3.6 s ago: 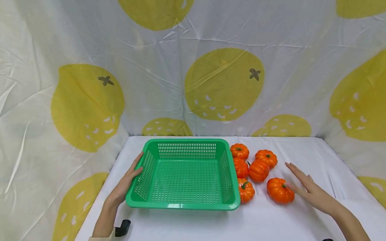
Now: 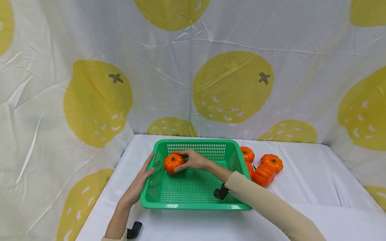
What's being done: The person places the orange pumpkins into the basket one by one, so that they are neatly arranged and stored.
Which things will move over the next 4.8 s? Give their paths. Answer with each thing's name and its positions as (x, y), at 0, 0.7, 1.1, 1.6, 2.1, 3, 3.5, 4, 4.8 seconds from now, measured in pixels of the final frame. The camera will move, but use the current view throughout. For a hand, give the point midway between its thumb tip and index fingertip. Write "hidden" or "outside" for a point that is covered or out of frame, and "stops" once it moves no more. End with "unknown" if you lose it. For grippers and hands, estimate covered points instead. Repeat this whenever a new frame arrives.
right hand: (177, 162) (178, 164) (176, 164) (177, 162) (183, 156) (265, 150) (278, 159) (276, 160) (284, 164)

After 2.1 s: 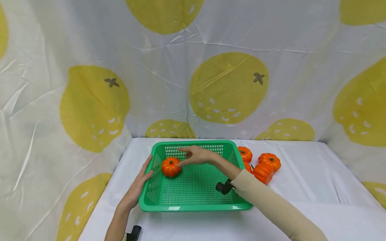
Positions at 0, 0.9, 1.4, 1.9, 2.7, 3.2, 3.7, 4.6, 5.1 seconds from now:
small orange pumpkin: (270, 162) (270, 162) (270, 162) (270, 161) (276, 164) (284, 160) (262, 141) (206, 140) (192, 152)
right hand: (181, 157) (263, 149) (275, 157) (274, 159) (282, 162) (290, 157) (268, 137) (208, 137) (194, 149)

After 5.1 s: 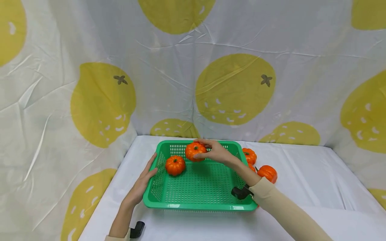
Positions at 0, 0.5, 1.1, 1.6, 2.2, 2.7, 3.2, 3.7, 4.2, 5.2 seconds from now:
small orange pumpkin: (196, 152) (196, 161) (199, 167) (197, 167) stops
right hand: (198, 149) (198, 159) (201, 165) (201, 164) (200, 163) (200, 159) (224, 146) (266, 161) (267, 172) (278, 173)

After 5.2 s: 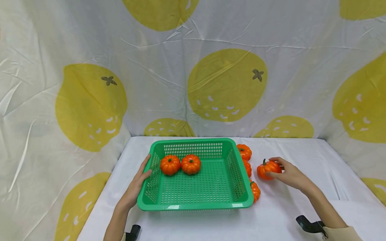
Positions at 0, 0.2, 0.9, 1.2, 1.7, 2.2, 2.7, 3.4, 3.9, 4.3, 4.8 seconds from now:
small orange pumpkin: (268, 171) (269, 171) (270, 172) (268, 171) (271, 163) (258, 151) (238, 150) (219, 157) (214, 160) (212, 161) (212, 164)
right hand: (273, 168) (273, 167) (274, 169) (272, 168) (276, 160) (263, 148) (242, 147) (223, 154) (217, 157) (216, 158) (216, 161)

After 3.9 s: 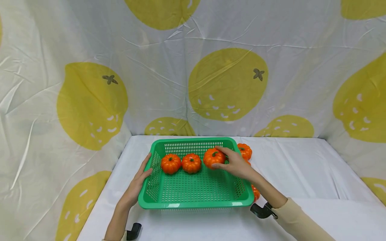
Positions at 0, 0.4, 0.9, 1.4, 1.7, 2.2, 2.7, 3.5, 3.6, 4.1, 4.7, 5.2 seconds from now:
right hand: (218, 156) (216, 157) (216, 160) (215, 161) (216, 160) (217, 160) (218, 159) (226, 155) (231, 153) (255, 147) (247, 149) (249, 149)

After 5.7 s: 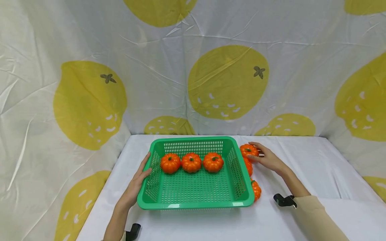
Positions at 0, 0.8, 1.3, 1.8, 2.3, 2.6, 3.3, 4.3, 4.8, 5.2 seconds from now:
small orange pumpkin: (249, 153) (254, 146) (236, 149) (203, 163) (179, 177) (169, 187) (171, 190) (170, 191) (167, 191) (167, 191)
right hand: (253, 150) (260, 143) (242, 145) (207, 159) (180, 174) (171, 185) (174, 188) stops

